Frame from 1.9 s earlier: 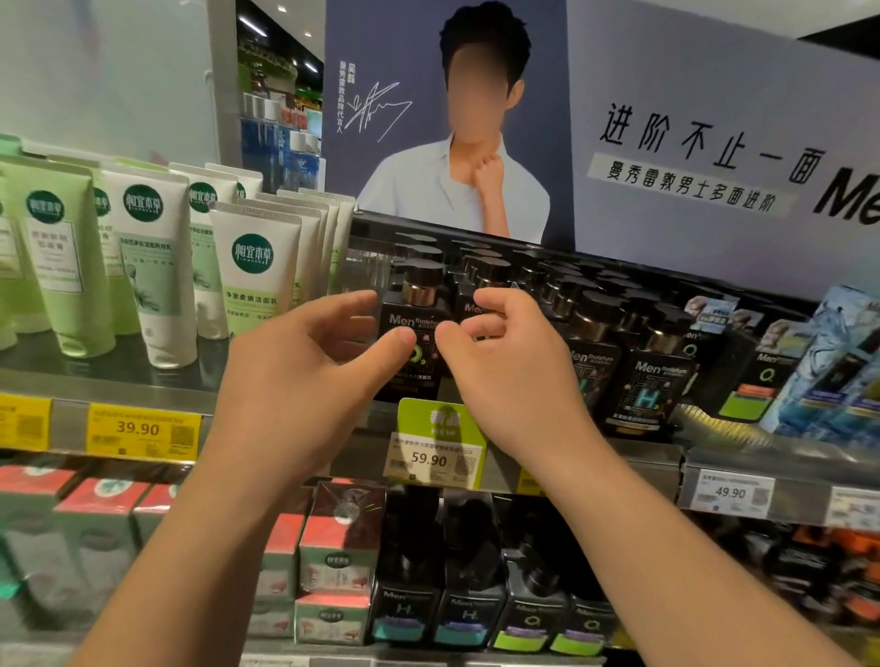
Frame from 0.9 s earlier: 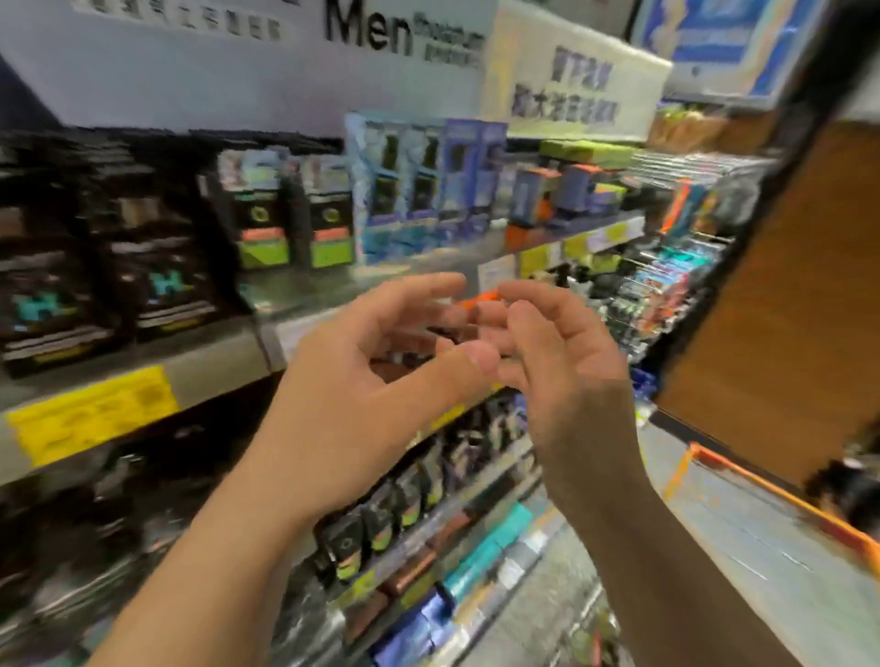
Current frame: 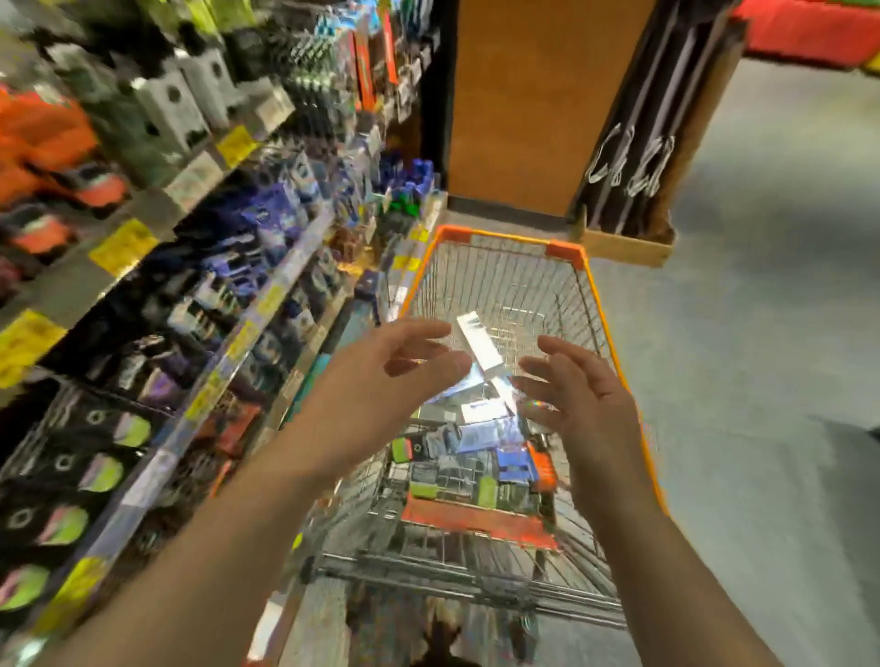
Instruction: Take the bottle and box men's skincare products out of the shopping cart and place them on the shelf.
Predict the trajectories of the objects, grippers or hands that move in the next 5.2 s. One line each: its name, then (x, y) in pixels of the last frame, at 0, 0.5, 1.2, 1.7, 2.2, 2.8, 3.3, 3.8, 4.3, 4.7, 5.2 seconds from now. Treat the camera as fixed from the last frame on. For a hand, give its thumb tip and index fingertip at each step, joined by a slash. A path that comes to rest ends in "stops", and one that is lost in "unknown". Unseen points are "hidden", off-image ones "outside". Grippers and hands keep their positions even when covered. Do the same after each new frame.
black pump bottle with green ring logo: hidden (548, 394) (536, 414) (534, 418) (506, 403) (448, 332) (395, 275) (62, 241) hidden hidden hidden
left hand: (462, 361)/(457, 330) (493, 360)/(490, 365) (493, 378)/(492, 389) (480, 385)/(481, 394) (453, 386)/(460, 395) (438, 315)/(436, 309) (373, 273)/(357, 260) outside/(23, 244) unknown
right hand: (555, 358)/(538, 346) (533, 407)/(530, 409) (526, 436)/(537, 437) (526, 439)/(536, 446) (511, 435)/(513, 428) (484, 354)/(475, 330) (447, 267)/(432, 286) (71, 237)/(95, 238) unknown

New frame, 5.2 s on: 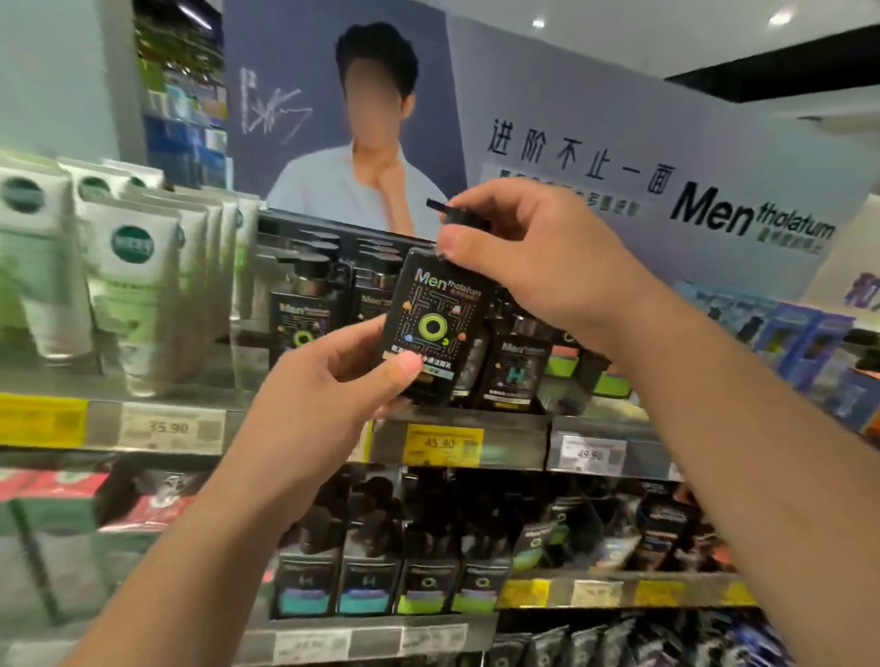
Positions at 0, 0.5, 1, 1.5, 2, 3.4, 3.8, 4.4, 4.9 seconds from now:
black pump bottle with green ring logo: (435, 319) (376, 301) (365, 332) (364, 334) (364, 325) hidden hidden hidden hidden
left hand: (415, 361)/(419, 323) (329, 333)/(333, 307) (320, 326)/(335, 309) (328, 318)/(339, 303) (355, 317)/(366, 300) outside outside outside outside
right hand: (436, 236)/(440, 223) (376, 239)/(381, 221) (357, 277)/(363, 253) (354, 274)/(362, 250) (393, 254)/(392, 240) outside outside outside outside

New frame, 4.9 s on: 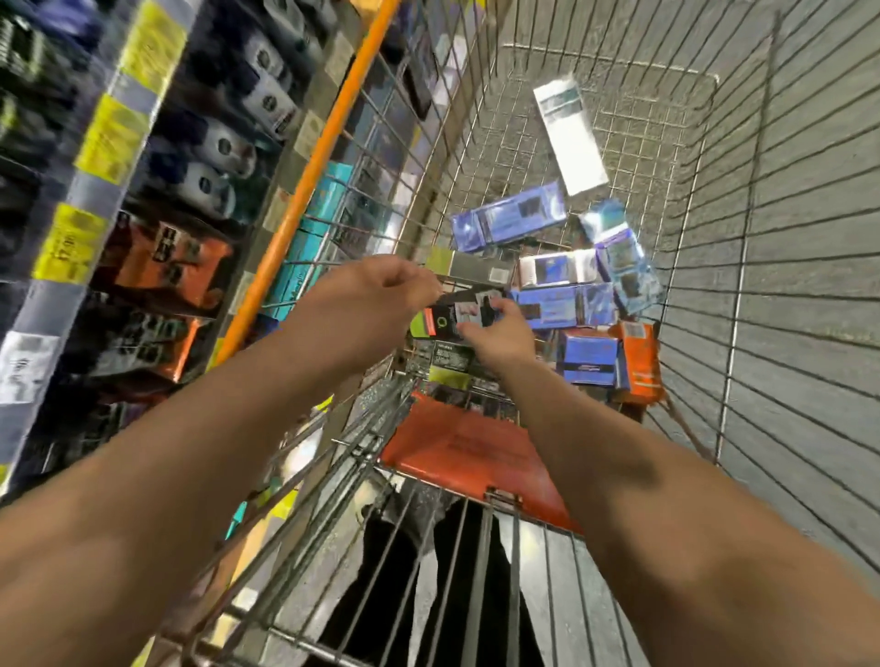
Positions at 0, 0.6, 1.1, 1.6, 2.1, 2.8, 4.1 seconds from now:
black and green Mentholatum box: (457, 315) (440, 325) (412, 312) hidden hidden hidden hidden
left hand: (446, 280)/(446, 287) (414, 297)/(420, 292) (332, 306)/(358, 274) unknown
right hand: (457, 324)/(488, 307) (437, 325)/(461, 317) (408, 270)/(452, 269) unknown

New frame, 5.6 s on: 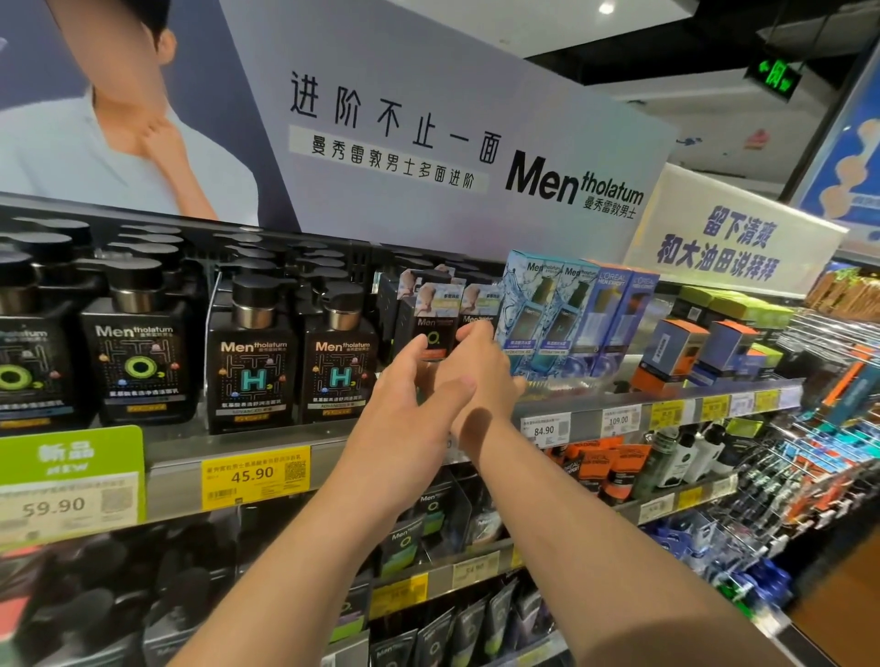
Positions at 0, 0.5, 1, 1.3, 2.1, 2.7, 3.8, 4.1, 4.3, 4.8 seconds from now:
left hand: (464, 366)/(421, 315) (512, 389)/(486, 344) (687, 540)/(680, 501) outside outside outside outside outside outside outside
right hand: (446, 350)/(460, 334) (485, 380)/(515, 367) (702, 574)/(714, 563) outside outside outside outside outside outside outside

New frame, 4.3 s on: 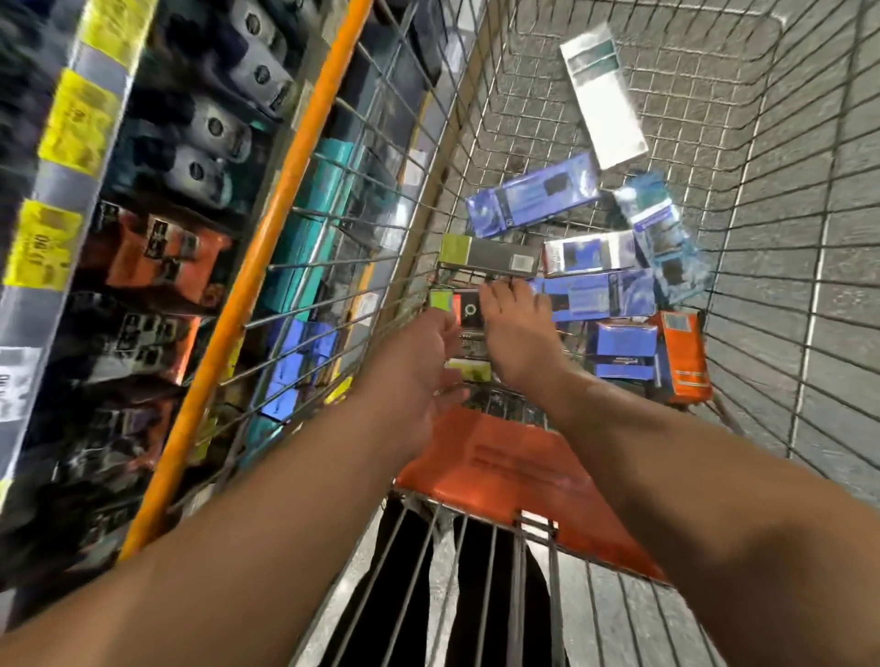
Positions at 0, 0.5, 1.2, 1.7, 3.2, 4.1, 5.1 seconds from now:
black and green Mentholatum box: (467, 308) (465, 313) (465, 312) (525, 313) hidden hidden hidden
left hand: (453, 319)/(470, 330) (456, 327)/(477, 337) (464, 332)/(477, 338) (528, 324)/(499, 235) unknown
right hand: (502, 331)/(496, 283) (491, 325)/(498, 290) (488, 331)/(492, 313) (520, 343)/(542, 298) unknown

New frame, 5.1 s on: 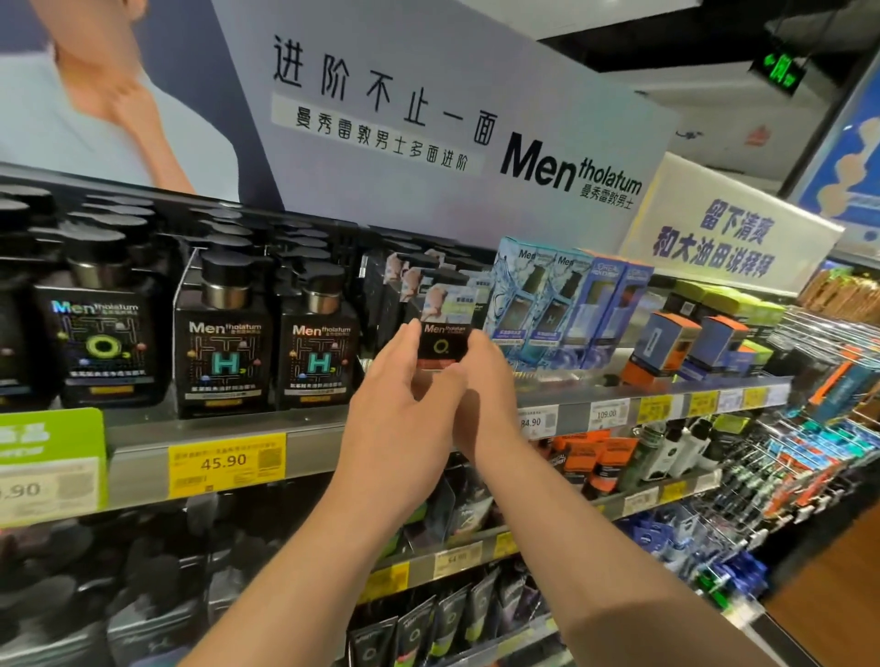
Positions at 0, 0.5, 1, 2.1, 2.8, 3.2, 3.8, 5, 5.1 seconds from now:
black and green Mentholatum box: (445, 334) (436, 331) (427, 340) hidden hidden hidden hidden hidden hidden
left hand: (452, 357)/(412, 301) (454, 359)/(424, 306) (464, 389)/(448, 331) outside unknown
right hand: (411, 368)/(436, 355) (415, 354)/(432, 350) (443, 368)/(489, 332) outside outside outside outside outside outside

